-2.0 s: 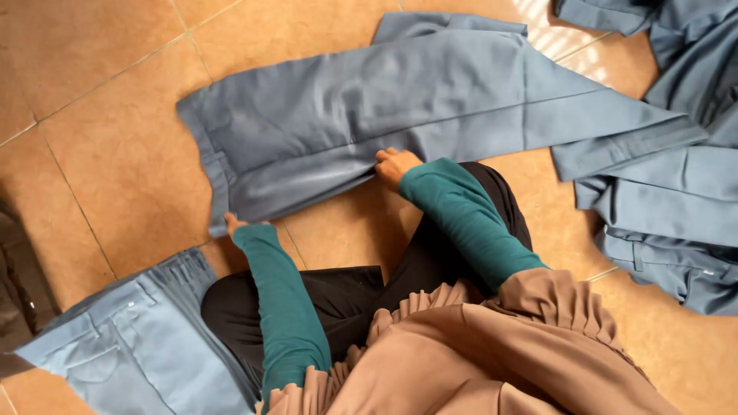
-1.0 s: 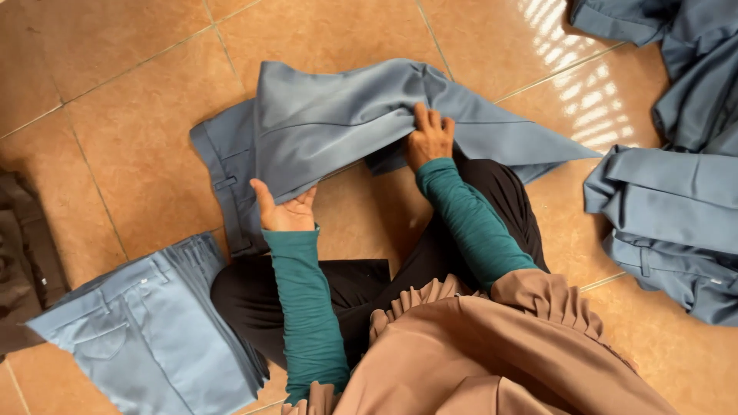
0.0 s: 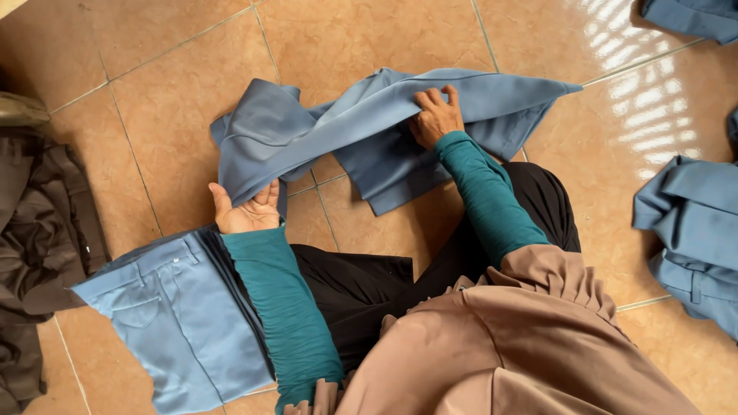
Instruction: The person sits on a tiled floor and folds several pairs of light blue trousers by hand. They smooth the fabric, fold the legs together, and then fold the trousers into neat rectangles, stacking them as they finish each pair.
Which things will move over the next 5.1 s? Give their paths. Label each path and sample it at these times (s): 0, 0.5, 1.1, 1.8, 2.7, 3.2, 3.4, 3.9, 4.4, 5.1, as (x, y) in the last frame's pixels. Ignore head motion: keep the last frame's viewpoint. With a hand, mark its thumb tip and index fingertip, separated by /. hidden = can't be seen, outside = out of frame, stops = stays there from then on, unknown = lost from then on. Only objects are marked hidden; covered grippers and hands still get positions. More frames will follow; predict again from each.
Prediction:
light blue trousers: (363, 121) (346, 125) (336, 117) (315, 139) (323, 141) (336, 135) (335, 135) (337, 125) (346, 121) (412, 103)
left hand: (208, 182)/(238, 172) (197, 187)/(229, 177) (179, 160)/(205, 147) (222, 217)/(199, 207) (326, 128)/(325, 119) (330, 98)/(325, 94) (324, 97)/(319, 93) (321, 80)/(316, 77) (338, 112)/(315, 89) (417, 152)/(405, 136)
right hand: (412, 117)/(421, 117) (399, 131)/(410, 121) (439, 87)/(448, 84) (435, 175)/(418, 162) (481, 124)/(496, 100) (483, 104)/(505, 74) (482, 105)/(499, 85) (495, 87)/(504, 78) (472, 113)/(504, 89) (579, 72)/(565, 43)

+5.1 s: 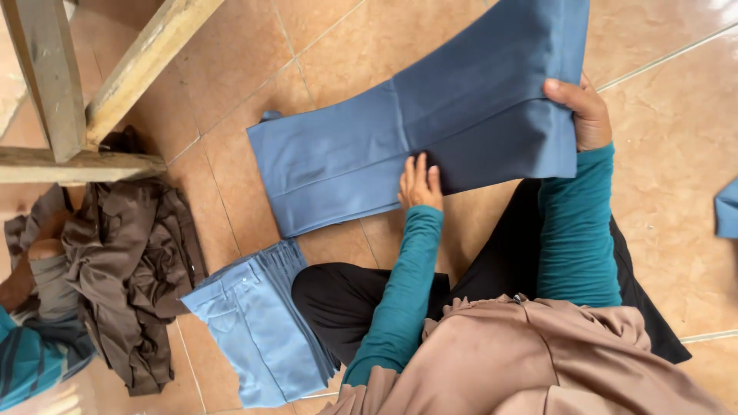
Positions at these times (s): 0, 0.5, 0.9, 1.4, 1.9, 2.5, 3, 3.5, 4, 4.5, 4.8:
light blue trousers: (409, 129) (461, 124) (443, 122) (437, 134) (419, 139) (463, 130) (320, 156) (342, 168) (392, 152) (380, 161) (402, 157)
left hand: (434, 169)/(423, 155) (517, 145)/(518, 136) (359, 150)/(388, 141) (393, 180)/(382, 180) (405, 206)/(441, 207) (400, 166)/(406, 164) (239, 154)/(229, 163) (360, 216)/(329, 228) (444, 215)/(434, 187) (481, 221)/(474, 214) (483, 222)/(480, 211)
right hand: (547, 85)/(538, 55) (541, 89)/(550, 50) (413, 141)/(410, 110) (529, 130)/(551, 122) (481, 113)/(492, 96) (511, 114)/(530, 87) (404, 132)/(417, 113) (461, 156)/(478, 129) (438, 133)/(456, 77) (383, 189)/(374, 161) (439, 195)/(422, 170)

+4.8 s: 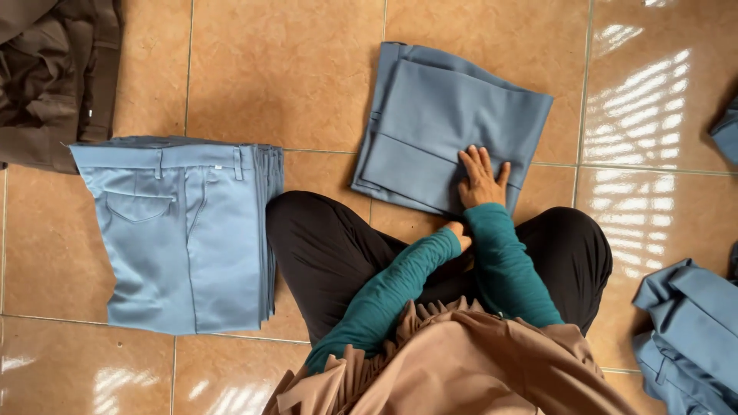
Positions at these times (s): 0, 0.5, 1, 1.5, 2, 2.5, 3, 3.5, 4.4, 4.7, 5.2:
light blue trousers: (450, 129) (465, 126) (456, 134) (447, 140) (399, 115) (429, 134) (434, 136) (427, 184) (168, 243) (180, 233) (171, 230)
left hand: (464, 222)/(465, 212) (392, 151)/(379, 146) (389, 168)/(358, 154) (397, 175)/(389, 172) (478, 130)/(449, 103) (414, 196)/(393, 179) (424, 193)/(398, 198) (419, 234)/(407, 216) (212, 302)/(185, 304) (218, 299)/(188, 316) (224, 233)/(185, 222)
right hand: (463, 181)/(461, 152) (482, 184)/(492, 155) (477, 182)/(481, 150) (456, 225)/(463, 174) (421, 197)/(429, 183) (442, 190)/(450, 189) (452, 184)/(457, 181) (499, 172)/(492, 168) (220, 186)/(245, 147) (233, 182)/(249, 146) (235, 181)/(213, 150)

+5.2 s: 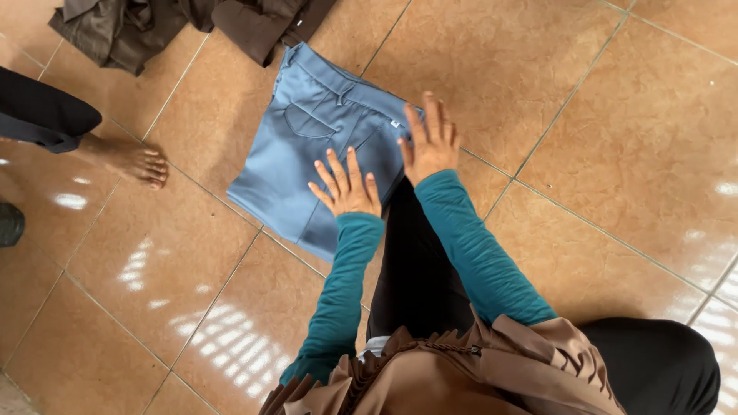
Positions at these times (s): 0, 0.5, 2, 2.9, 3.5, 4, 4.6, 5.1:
left hand: (366, 177)/(348, 151) (380, 172)/(363, 147) outside outside/(690, 411) outside (668, 385)/(671, 375) (663, 237)/(682, 233) (681, 299)/(669, 259)
right hand: (401, 140)/(407, 106) (387, 162)/(382, 129) outside outside outside outside outside (675, 306)/(711, 301)

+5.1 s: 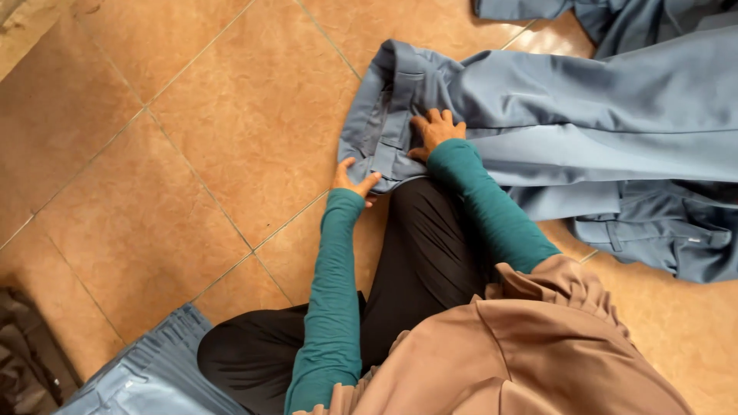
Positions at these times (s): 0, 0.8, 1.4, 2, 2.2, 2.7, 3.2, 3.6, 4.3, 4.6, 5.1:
light blue trousers: (542, 121) (525, 117) (515, 111) (513, 121) (499, 121) (491, 132) (361, 157) (304, 182) (255, 199) (238, 221) (237, 204)
left hand: (382, 173)/(354, 158) (365, 178)/(361, 180) (347, 155)/(347, 158) (351, 172)/(353, 176) (337, 165)/(352, 169) (306, 136)/(312, 150) (152, 248)/(189, 258) (240, 255)/(280, 248) (152, 295)/(180, 286) (262, 258)/(218, 262) (214, 253)/(215, 242)
right hand: (408, 154)/(414, 123) (404, 154)/(416, 123) (389, 145)/(388, 149) (370, 157)/(375, 141) (375, 122)/(374, 118) (354, 170)/(348, 168) (340, 204)/(340, 205) (293, 239)/(300, 238) (337, 202)/(338, 202) (318, 202)/(323, 207) (361, 157)/(358, 157)

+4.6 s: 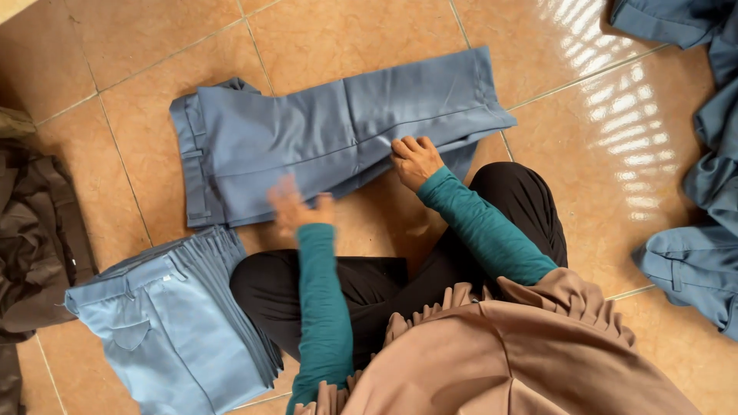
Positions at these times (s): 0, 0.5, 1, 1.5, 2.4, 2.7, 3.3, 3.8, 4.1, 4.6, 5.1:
light blue trousers: (340, 138) (332, 126) (340, 114) (358, 140) (359, 145) (351, 146) (403, 120) (364, 119) (360, 124) (352, 127) (372, 135)
left hand: (319, 195)/(277, 185) (267, 178)/(272, 168) (252, 176)/(264, 156) (352, 192)/(350, 181) (372, 201)/(370, 196) (375, 194)/(368, 178) (470, 143)/(467, 115) (398, 132)/(400, 115) (375, 146)/(360, 133) (367, 169)/(362, 147) (432, 211)/(411, 191)
right hand: (396, 154)/(397, 161) (447, 124)/(444, 124) (515, 70)/(497, 71) (527, 120)/(526, 109) (513, 122)/(529, 112) (497, 127)/(517, 118) (627, 2)/outside (407, 96)/(412, 42) (439, 103)/(443, 76) (486, 117)/(499, 114) (418, 104)/(429, 90)

